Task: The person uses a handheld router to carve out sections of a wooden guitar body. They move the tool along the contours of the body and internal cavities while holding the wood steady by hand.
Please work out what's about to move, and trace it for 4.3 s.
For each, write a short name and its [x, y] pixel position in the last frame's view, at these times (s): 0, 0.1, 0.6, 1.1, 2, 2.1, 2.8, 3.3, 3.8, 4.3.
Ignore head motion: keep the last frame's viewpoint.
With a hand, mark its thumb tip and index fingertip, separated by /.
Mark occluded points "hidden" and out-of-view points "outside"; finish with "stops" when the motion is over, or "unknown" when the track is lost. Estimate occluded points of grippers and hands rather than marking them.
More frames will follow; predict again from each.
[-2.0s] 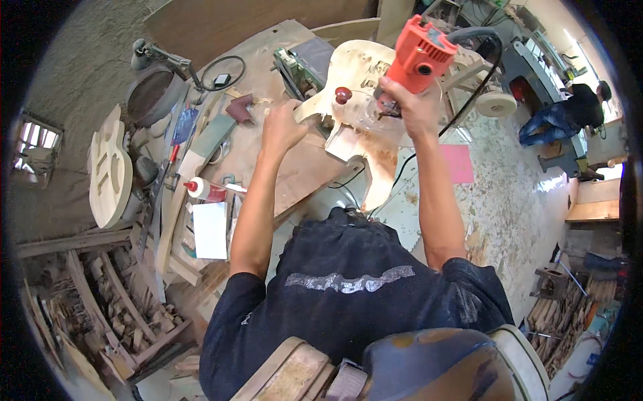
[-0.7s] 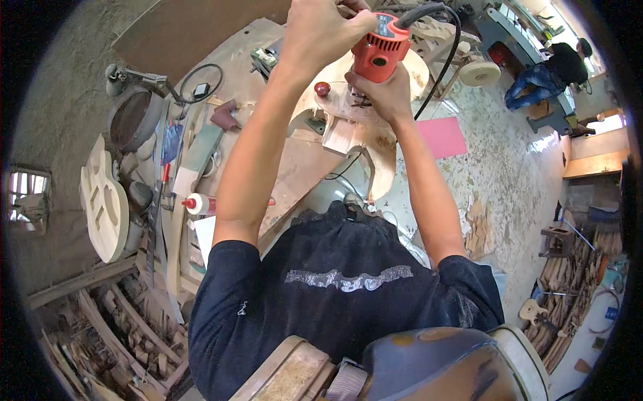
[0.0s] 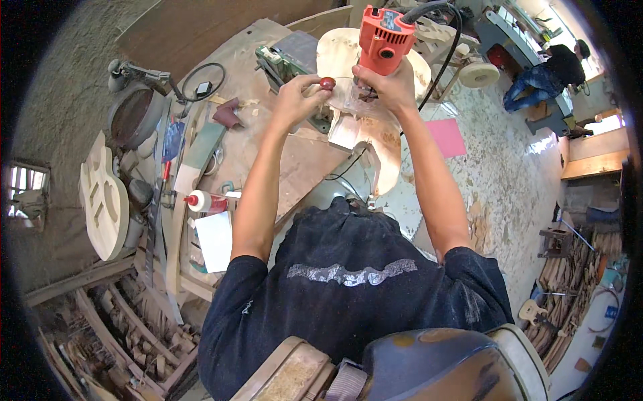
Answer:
orange handheld router with clear base: [380, 58] [378, 57] [356, 59] [360, 59] [373, 58] [374, 58] [367, 52] [372, 54] [362, 52] [354, 51]
left hand: [329, 94]/[323, 81] [326, 92]/[321, 82] [315, 92]/[311, 83] [319, 91]/[314, 80] [325, 90]/[315, 80] [325, 89]/[317, 81] [320, 86]/[314, 79] [322, 88]/[314, 80] [315, 88]/[310, 81] [311, 87]/[304, 80]
right hand: [354, 69]/[365, 60] [353, 68]/[363, 60] [342, 71]/[354, 61] [349, 71]/[363, 54] [346, 71]/[356, 64] [347, 70]/[357, 65] [342, 64]/[353, 56] [347, 66]/[357, 59] [337, 66]/[347, 54] [329, 67]/[342, 51]

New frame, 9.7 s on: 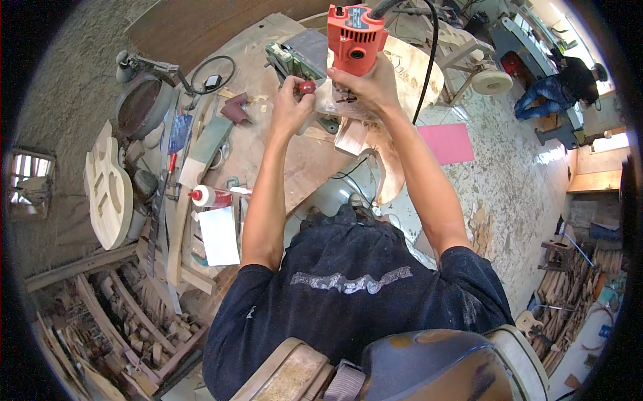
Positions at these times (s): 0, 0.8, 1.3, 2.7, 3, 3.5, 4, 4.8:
orange handheld router with clear base: [354, 57] [355, 63] [364, 66] [399, 79] [404, 81] [409, 78] [413, 74] [411, 69]
left hand: [311, 95]/[306, 87] [311, 99]/[307, 92] [318, 102]/[314, 92] [341, 108]/[336, 88] [344, 111]/[336, 80] [348, 108]/[338, 78] [350, 102]/[342, 83] [350, 96]/[341, 80]
right hand: [329, 75]/[341, 56] [329, 82]/[341, 65] [336, 82]/[347, 72] [369, 92]/[378, 84] [373, 92]/[383, 84] [377, 89]/[386, 79] [379, 84]/[388, 78] [377, 80]/[386, 73]

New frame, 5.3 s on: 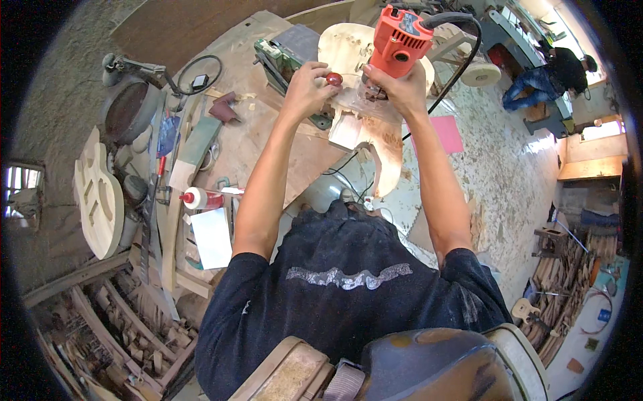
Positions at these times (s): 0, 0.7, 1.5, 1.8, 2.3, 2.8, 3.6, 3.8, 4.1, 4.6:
orange handheld router with clear base: [395, 58] [373, 50] [364, 47] [357, 46] [357, 49] [358, 46] [351, 48] stops
left hand: [340, 88]/[329, 73] [322, 83]/[317, 73] [315, 82]/[312, 76] [311, 83]/[307, 77] [311, 86]/[307, 80] [312, 84]/[308, 78] [308, 86]/[304, 80] stops
right hand: [365, 70]/[375, 64] [347, 62]/[356, 56] [338, 59]/[348, 53] [333, 58]/[344, 55] [331, 66]/[342, 52] [334, 60]/[344, 52] [325, 66]/[338, 52] stops

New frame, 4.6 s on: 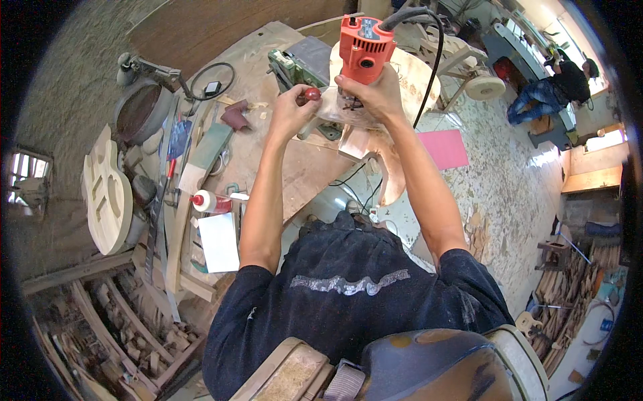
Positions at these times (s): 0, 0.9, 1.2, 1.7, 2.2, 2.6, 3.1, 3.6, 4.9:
orange handheld router with clear base: [363, 65] [361, 65] [364, 68] [359, 71] [361, 67] [362, 65] [361, 70] [385, 78] [485, 73]
left hand: [319, 101]/[316, 94] [318, 100]/[314, 95] [318, 103]/[315, 98] [317, 105]/[315, 99] [318, 103]/[316, 98] [319, 100]/[316, 95] [319, 105]/[316, 99] [332, 110]/[327, 97] [358, 120]/[358, 115]
right hand: [338, 80]/[348, 69] [335, 81]/[347, 68] [336, 83]/[346, 74] [334, 88]/[347, 72] [336, 84]/[349, 70] [336, 81]/[348, 69] [337, 86]/[350, 74] [356, 90]/[366, 84] [460, 64]/[477, 57]

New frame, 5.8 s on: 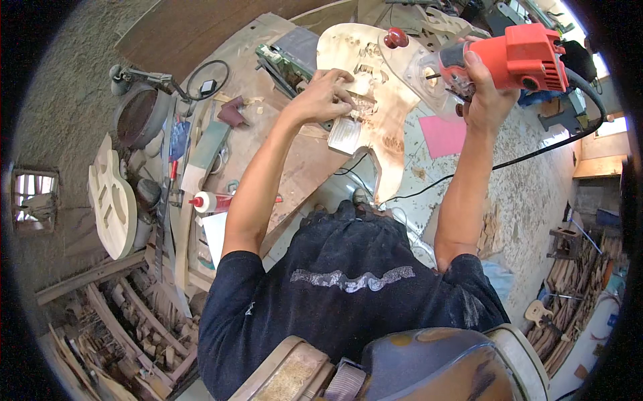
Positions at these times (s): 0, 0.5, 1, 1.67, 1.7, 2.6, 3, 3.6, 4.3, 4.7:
orange handheld router with clear base: [492, 64] [498, 68] [501, 72] [494, 65] [495, 65] [505, 70] [518, 80] [527, 84] [528, 87] [519, 82]
left hand: [348, 112]/[349, 107] [349, 107]/[346, 101] [351, 106]/[348, 102] [349, 112]/[346, 105] [350, 111]/[347, 106] [354, 110]/[348, 105] [354, 109]/[345, 103] [352, 113]/[345, 106] [349, 115]/[349, 109] [325, 144]/[324, 139]
right hand: [465, 53]/[485, 45] [474, 57]/[493, 47] [477, 60]/[493, 52] [465, 55]/[483, 42] [467, 55]/[485, 43] [477, 60]/[501, 46] [491, 67]/[516, 51] [504, 72]/[522, 52] [503, 73]/[528, 55] [494, 69]/[515, 51]

